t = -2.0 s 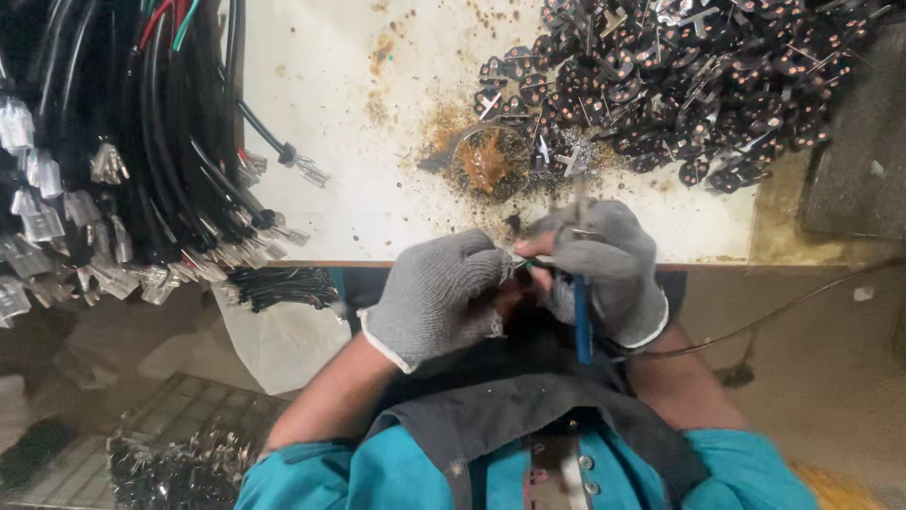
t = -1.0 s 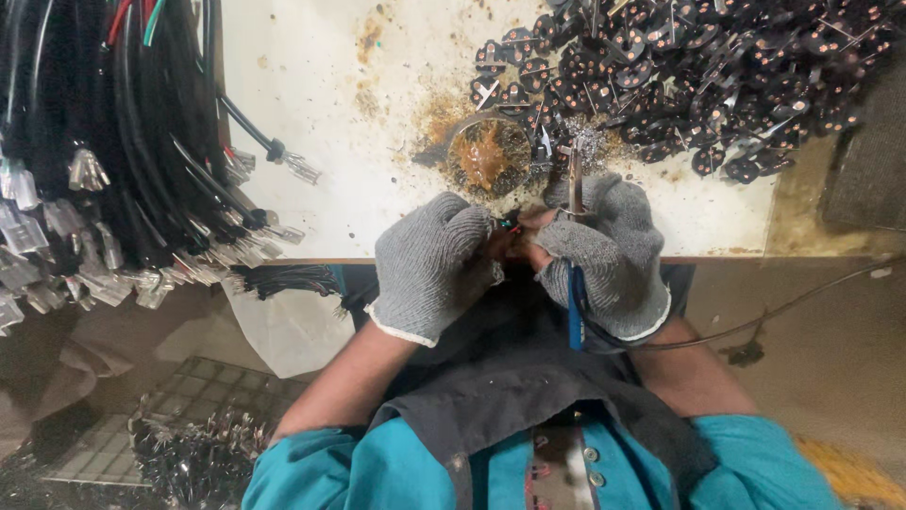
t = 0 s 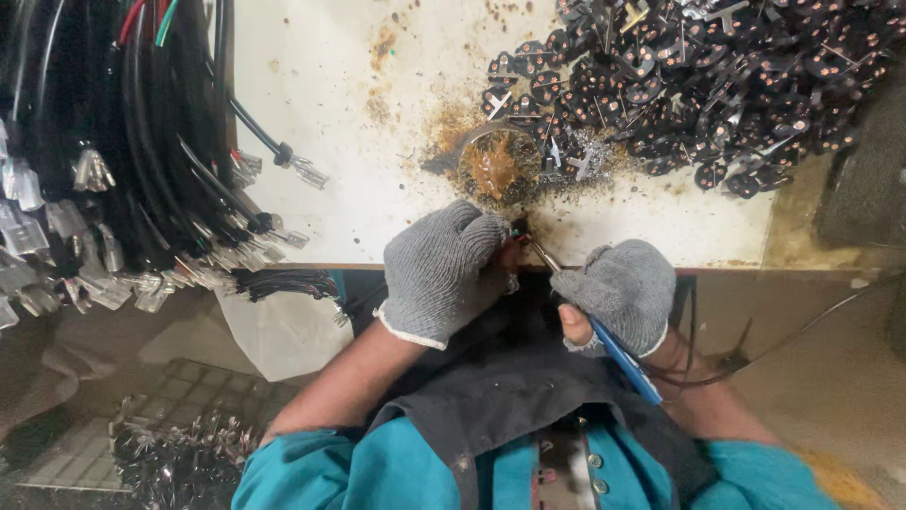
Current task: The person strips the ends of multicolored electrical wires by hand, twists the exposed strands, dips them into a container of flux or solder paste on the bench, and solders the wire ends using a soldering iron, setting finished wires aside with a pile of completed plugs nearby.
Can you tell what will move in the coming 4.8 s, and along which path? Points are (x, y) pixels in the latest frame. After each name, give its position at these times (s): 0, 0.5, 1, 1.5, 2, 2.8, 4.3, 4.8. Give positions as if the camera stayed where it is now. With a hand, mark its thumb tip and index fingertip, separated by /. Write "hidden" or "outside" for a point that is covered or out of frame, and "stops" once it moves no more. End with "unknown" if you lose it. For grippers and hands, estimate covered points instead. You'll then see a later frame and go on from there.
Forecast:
blue-handled soldering iron: (589, 317) (569, 325) (589, 327) (571, 328) (574, 329) (636, 200) (599, 256) (593, 273)
small black contact disc: hidden hidden hidden hidden hidden (572, 175) (562, 215) (553, 222)
left hand: (509, 245)/(497, 242) (512, 247)/(491, 244) (510, 264)/(493, 254) (510, 250)/(492, 250) (506, 256)/(487, 253) (511, 254)/(490, 253) stops
right hand: (560, 303)/(560, 282) (525, 287)/(544, 321) (560, 316)/(556, 292) (540, 299)/(559, 324) (550, 312)/(541, 297) (569, 181)/(590, 176) (567, 240)/(558, 225) (564, 236)/(557, 227)

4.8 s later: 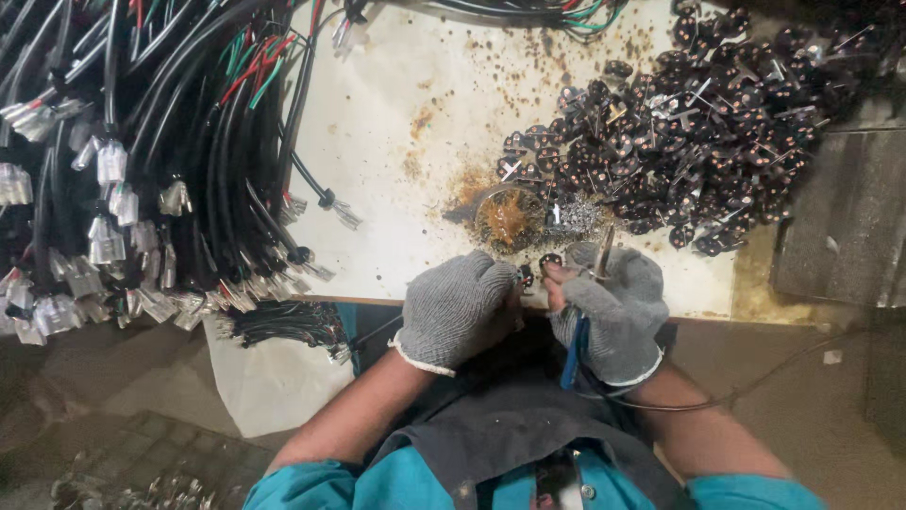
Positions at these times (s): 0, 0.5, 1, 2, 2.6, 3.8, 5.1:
blue-handled soldering iron: (585, 309) (588, 309) (592, 303) (574, 303) (574, 306) (624, 323) (608, 308)
black cable with red and green wires and disc end: (520, 283) (524, 284) outside hidden hidden hidden hidden
black cable with red and green wires: hidden hidden hidden (223, 154) (201, 149) (524, 325) (508, 331)
small black contact disc: (551, 264) (550, 259) (551, 257) (527, 266) stops
left hand: (515, 297)/(499, 291) (508, 308)/(510, 284) (545, 61)/outside (251, 194)/(216, 172) (205, 192)/(181, 186) (534, 337)/(524, 321) (505, 340)/(499, 326)
right hand: (560, 277)/(554, 268) (570, 293)/(537, 274) (583, 272)/(571, 240) (535, 282)/(536, 269) (533, 281)/(540, 271) (554, 321)/(544, 307) (542, 330)/(554, 320)

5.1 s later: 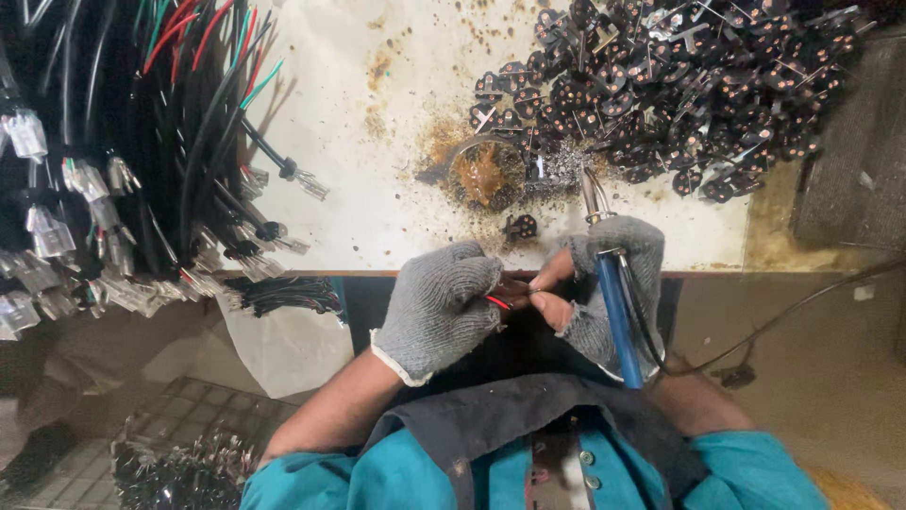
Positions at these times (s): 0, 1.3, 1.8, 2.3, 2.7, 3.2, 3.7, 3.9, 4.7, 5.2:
blue-handled soldering iron: (607, 269) (586, 256) (570, 268) (581, 295) (584, 314) (572, 330) (575, 327) (585, 325) stops
black cable with red and green wires: (498, 299) (420, 196) (450, 279) (494, 267) stops
left hand: (496, 309)/(488, 294) (448, 193)/(431, 193) (473, 277)/(460, 268) (498, 278)/(492, 251) (502, 271)/(495, 237) (502, 267)/(494, 244) (503, 266)/(495, 244) (497, 269)/(492, 249) stops
right hand: (534, 296)/(548, 285) (537, 242)/(564, 240) (513, 259)/(536, 253) (551, 321)/(566, 265) (552, 323)/(562, 287) (552, 322)/(542, 294) (560, 326)/(547, 305) (559, 322)/(550, 304) (557, 319)/(547, 297) (554, 308)/(555, 293)

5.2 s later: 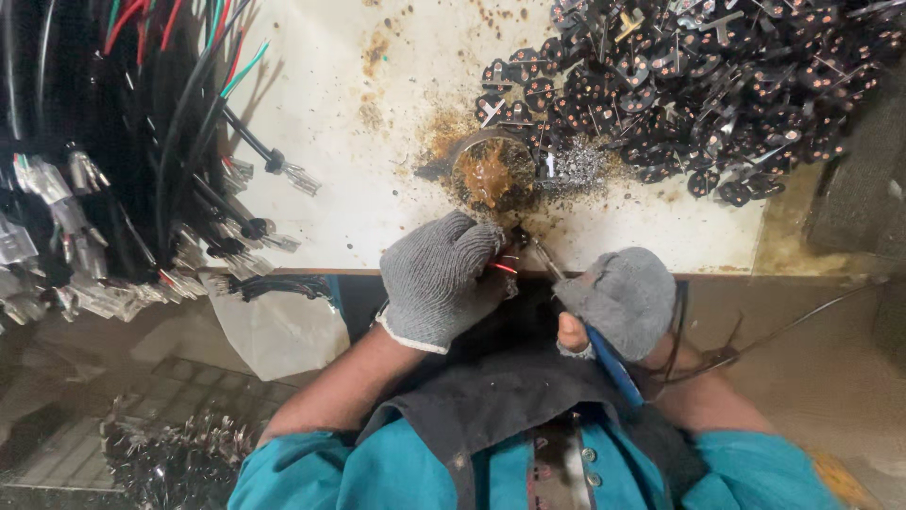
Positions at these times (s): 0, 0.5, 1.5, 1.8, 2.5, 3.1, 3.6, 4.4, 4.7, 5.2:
blue-handled soldering iron: (582, 319) (615, 264) (642, 268) (580, 260) (563, 301) (606, 304) (607, 301) (630, 256) (629, 257) (625, 264)
black cable with red and green wires: (501, 265) (503, 263) (502, 263) (504, 260) (466, 290) (505, 290) (504, 297) (416, 177) (419, 181) (434, 254)
small black contact disc: (517, 237) (517, 237) (517, 237) (510, 238) (474, 258) (510, 239) (489, 231) (405, 103) (407, 107) (438, 178)
left hand: (496, 269)/(495, 250) (504, 271)/(505, 232) (503, 269)/(505, 239) (504, 260)/(492, 246) (457, 300)/(456, 297) (500, 297)/(503, 291) (512, 309)/(499, 297) (445, 179)/(432, 180) (454, 178)/(435, 180) (454, 256)/(436, 264)
right hand: (554, 306)/(556, 292) (563, 253)/(555, 242) (585, 246)/(610, 236) (510, 256)/(518, 231) (523, 287)/(507, 269) (517, 302)/(529, 292) (527, 300)/(533, 293) (565, 230)/(577, 225) (566, 230)/(575, 227) (560, 239)/(564, 226)

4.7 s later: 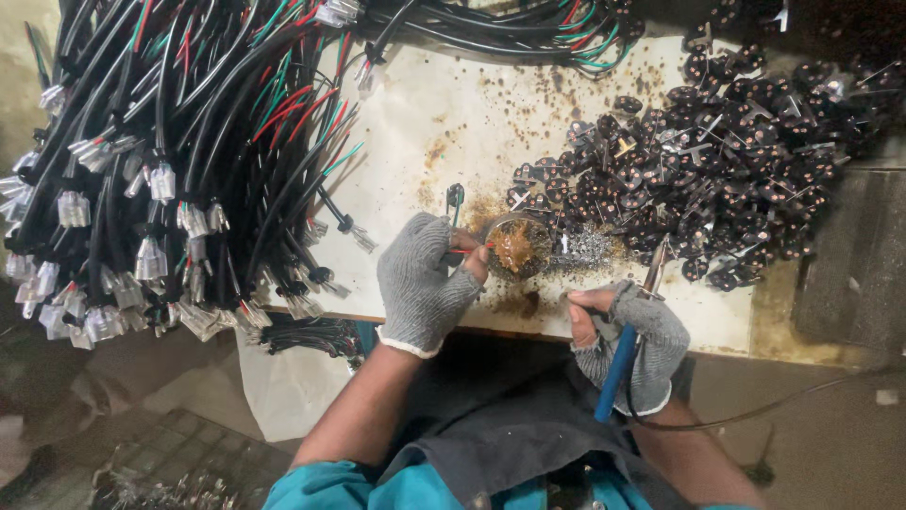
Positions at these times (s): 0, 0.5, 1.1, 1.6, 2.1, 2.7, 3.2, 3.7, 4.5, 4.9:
blue-handled soldering iron: (631, 329) (627, 335) (602, 342) (588, 338) (581, 335) (591, 375) (580, 380) (594, 393) (602, 398) (591, 401)
black cable with red and green wires: (457, 251) (465, 309) (528, 341) (524, 317) (524, 311) (524, 311) (499, 304) (511, 309) (534, 317) (532, 316)
small black contact disc: (454, 195) (474, 249) (544, 339) (530, 306) (530, 303) (532, 305) hidden hidden (540, 307) (540, 306)
left hand: (486, 251)/(470, 252) (481, 313)/(466, 318) (516, 383)/(506, 365) (508, 343)/(511, 314) (520, 325)/(517, 315) (515, 335)/(512, 321) (500, 307)/(491, 308) (523, 308)/(520, 303) (525, 329)/(521, 326) (525, 341)/(526, 321)
right hand: (577, 302)/(585, 300) (571, 309)/(575, 298) (553, 333)/(557, 316) (546, 324)/(558, 311) (544, 326)/(548, 308) (542, 393)/(561, 339) (543, 377)/(559, 349) (563, 386)/(589, 361) (572, 390)/(574, 366) (573, 389)/(566, 373)

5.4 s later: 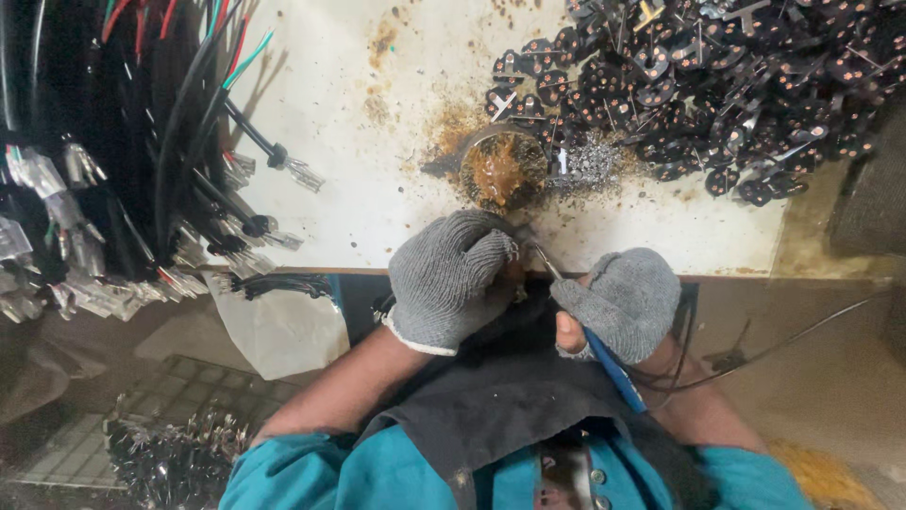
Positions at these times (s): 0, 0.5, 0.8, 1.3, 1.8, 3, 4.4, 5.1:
blue-handled soldering iron: (583, 326) (594, 328) (587, 327) (586, 324) (629, 290) (603, 271) (632, 278) (746, 262)
black cable with red and green wires: (515, 246) (514, 249) (516, 248) (518, 248) (517, 247) (523, 245) (462, 280) (491, 289)
small black contact disc: (522, 234) (520, 237) (524, 236) (524, 235) (525, 235) (525, 233) (528, 271) hidden
left hand: (512, 261)/(504, 254) (512, 270)/(507, 256) (514, 267)/(510, 256) (518, 260)/(506, 257) (513, 264)/(507, 256) (518, 271)/(509, 255) (423, 298)/(421, 276) (485, 292)/(467, 287)
right hand: (558, 320)/(557, 299) (561, 318)/(561, 296) (562, 319)/(560, 296) (560, 314)/(562, 292) (589, 293)/(596, 278) (550, 255)/(537, 240) (566, 245)/(562, 231) (660, 210)/(711, 213)

